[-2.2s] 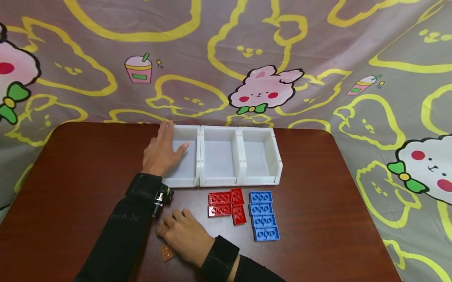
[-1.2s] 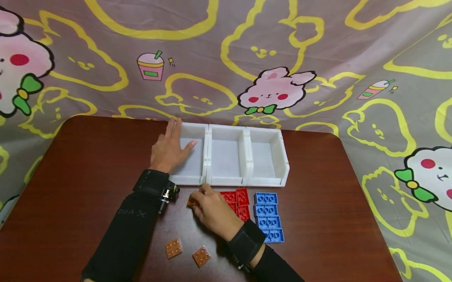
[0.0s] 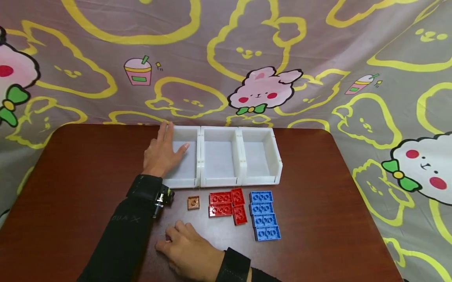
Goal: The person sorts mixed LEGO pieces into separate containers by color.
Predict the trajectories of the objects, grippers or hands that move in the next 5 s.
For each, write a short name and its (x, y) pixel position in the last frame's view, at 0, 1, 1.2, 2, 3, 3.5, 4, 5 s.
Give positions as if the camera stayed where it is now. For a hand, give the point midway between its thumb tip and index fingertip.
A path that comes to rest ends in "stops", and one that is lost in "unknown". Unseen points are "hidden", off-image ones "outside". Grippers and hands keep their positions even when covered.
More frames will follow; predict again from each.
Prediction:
brown square LEGO brick: (199, 257) (199, 257) (199, 257) (188, 252) (193, 229) stops
right hand: (159, 254) (198, 220) (193, 222) (178, 252) (196, 232) (244, 165) (260, 144) (266, 139)

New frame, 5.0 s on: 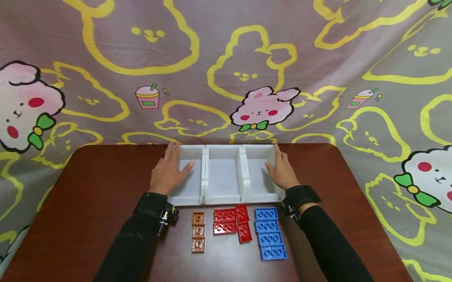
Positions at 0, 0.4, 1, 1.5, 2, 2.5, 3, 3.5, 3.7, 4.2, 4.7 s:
brown square LEGO brick: (198, 219) (198, 219) (200, 213) (199, 213) (198, 201) (197, 189) stops
brown square LEGO brick: (198, 231) (198, 231) (198, 231) (198, 231) (198, 231) (198, 231) (198, 231) (200, 229) (199, 220) (198, 199) (196, 180)
left hand: (182, 152) (181, 151) (205, 218) (206, 223) (192, 192) (194, 184) (194, 181) (203, 224) (207, 232) (189, 178) (190, 175)

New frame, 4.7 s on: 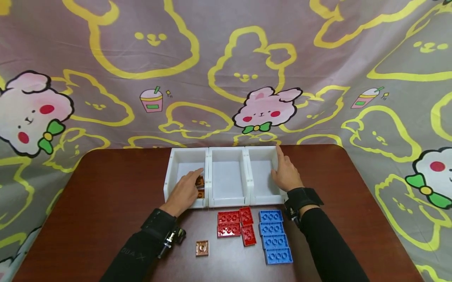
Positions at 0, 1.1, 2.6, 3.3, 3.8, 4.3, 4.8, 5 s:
brown square LEGO brick: (202, 248) (202, 248) (202, 173) stops
left hand: (194, 177) (201, 227) (197, 170) (193, 162) (180, 155) stops

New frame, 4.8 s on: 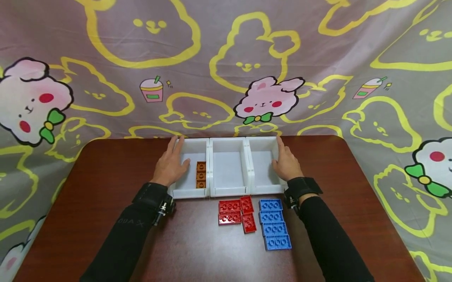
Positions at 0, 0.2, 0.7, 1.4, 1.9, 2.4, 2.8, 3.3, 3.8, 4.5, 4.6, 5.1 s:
long red LEGO brick: (230, 206) (230, 206) (230, 206) (230, 206) (230, 206) (230, 206) (224, 207) (224, 207) (223, 192) (221, 180) (220, 181) (219, 183)
right hand: (272, 148) (271, 148) (234, 199) (233, 211) (234, 207) (229, 207) (221, 207) (221, 206) (218, 193) (219, 179) stops

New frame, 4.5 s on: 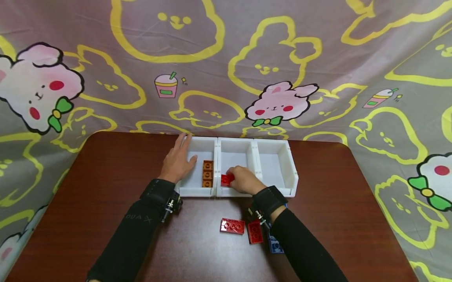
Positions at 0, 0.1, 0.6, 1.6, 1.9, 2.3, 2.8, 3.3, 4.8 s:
long red LEGO brick: (227, 179) (227, 181) (227, 183) (231, 182) (235, 182) stops
long red LEGO brick: (232, 226) (232, 226) (232, 226) (232, 226) (232, 226) (227, 226) (235, 178) (233, 176) (233, 173)
right hand: (227, 179) (226, 180) (225, 181) (226, 189) (231, 189) (222, 225) (229, 180) (229, 172) (228, 179)

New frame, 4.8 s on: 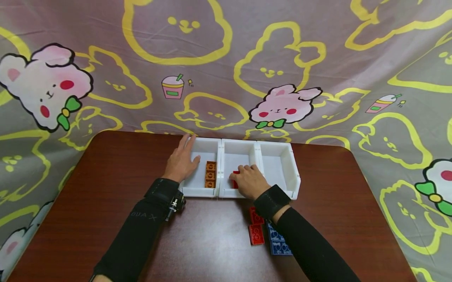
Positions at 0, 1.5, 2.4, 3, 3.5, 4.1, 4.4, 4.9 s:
short red LEGO brick: (256, 215) (242, 194) (228, 182) stops
short red LEGO brick: (256, 234) (256, 234) (256, 234) (256, 234) (252, 229) (233, 173) (229, 164) (228, 163)
right hand: (231, 180) (235, 190) (222, 176) (228, 184) (246, 227) (229, 173) (225, 165) (225, 160)

